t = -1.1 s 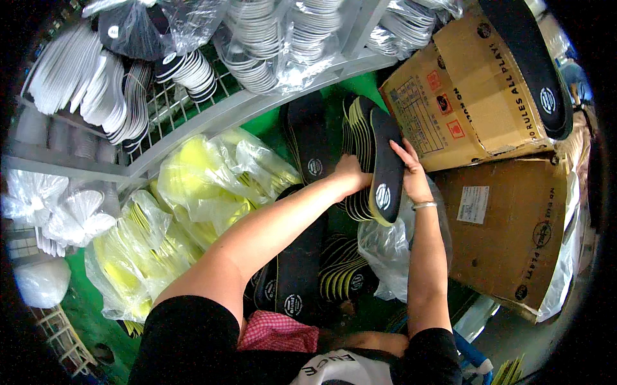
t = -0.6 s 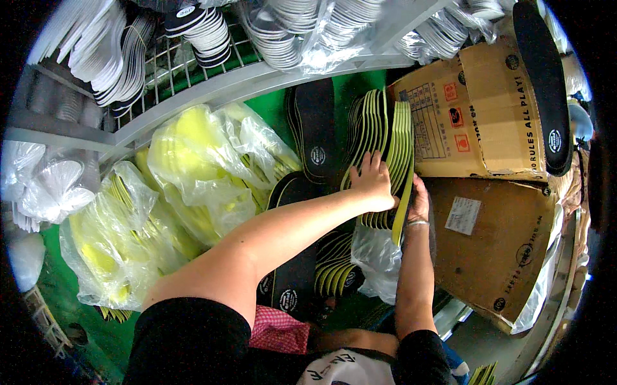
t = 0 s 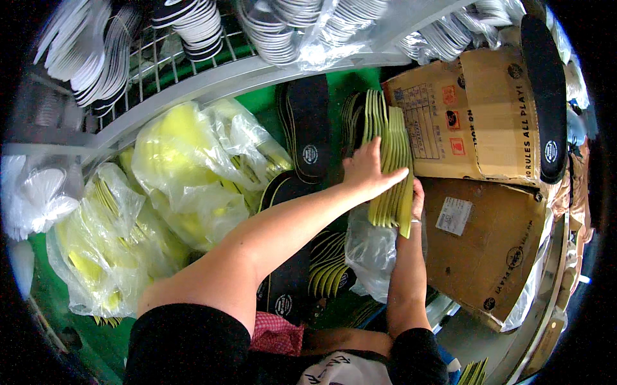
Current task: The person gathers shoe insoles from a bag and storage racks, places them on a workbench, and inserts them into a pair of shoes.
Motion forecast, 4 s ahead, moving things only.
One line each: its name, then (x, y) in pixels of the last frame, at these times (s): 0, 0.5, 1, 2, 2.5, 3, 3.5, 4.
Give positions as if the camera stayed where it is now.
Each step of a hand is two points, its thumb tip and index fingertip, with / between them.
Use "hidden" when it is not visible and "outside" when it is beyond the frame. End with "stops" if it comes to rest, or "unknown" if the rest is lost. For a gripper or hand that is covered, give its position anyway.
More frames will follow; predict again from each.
stack of black insoles with yellow-green edges: (389, 164) (387, 167) (397, 168) (382, 154) (384, 149) (389, 142) stops
empty clear plastic bag: (372, 252) (372, 252) (372, 252) (372, 252) (372, 252) (372, 252) (486, 254) hidden
left hand: (401, 178)/(372, 137) (385, 182)/(360, 137) (390, 203)/(381, 145) (371, 156)/(368, 136) (387, 150)/(374, 127) (386, 128)/(376, 122) (438, 162)/(426, 123) unknown
right hand: (411, 177)/(402, 172) (403, 181)/(399, 171) (411, 204)/(409, 181) (406, 135)/(408, 126) (419, 148)/(419, 143) (365, 275)/(386, 243) (481, 308)/(477, 288) unknown

